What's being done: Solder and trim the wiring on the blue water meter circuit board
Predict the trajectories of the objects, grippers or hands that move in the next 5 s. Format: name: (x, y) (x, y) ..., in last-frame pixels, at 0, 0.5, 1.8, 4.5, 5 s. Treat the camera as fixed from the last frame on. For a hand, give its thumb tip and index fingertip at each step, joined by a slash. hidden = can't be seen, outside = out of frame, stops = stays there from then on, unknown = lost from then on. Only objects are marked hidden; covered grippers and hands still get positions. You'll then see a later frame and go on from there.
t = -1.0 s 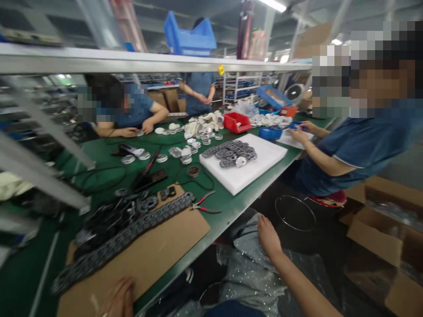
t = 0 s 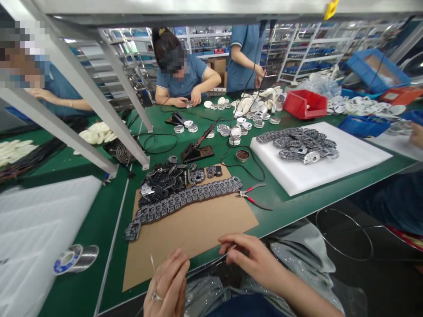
black and red soldering iron: (206, 134) (206, 134) (206, 134) (206, 134) (221, 128)
thin solder wire: (153, 264) (191, 247) (188, 251) hidden hidden
small black circuit board: (133, 231) (133, 231) (128, 236) (131, 220) (131, 220)
left hand: (179, 280)/(190, 265) (159, 259)/(168, 242) (119, 231)/(124, 233) unknown
right hand: (225, 253)/(218, 245) (208, 238)/(203, 246) (203, 236)/(203, 243) (204, 141)/(203, 144) (212, 129)/(211, 131)

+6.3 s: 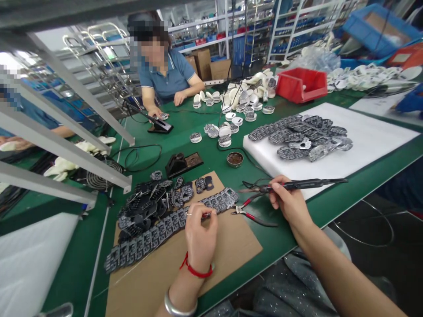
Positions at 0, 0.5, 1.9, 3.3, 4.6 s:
black and red soldering iron: (292, 185) (294, 149) (293, 190) (288, 189) (289, 189)
thin solder wire: (218, 212) (211, 210) (223, 207) (227, 204) (228, 203)
left hand: (212, 211)/(213, 216) (208, 213)/(210, 219) (219, 210)/(222, 214) (223, 207)/(225, 211) (223, 207)/(225, 212)
right hand: (272, 183)/(272, 186) (269, 146)/(276, 134) (269, 187)/(269, 187) (263, 188)/(265, 188) (265, 187)/(266, 188)

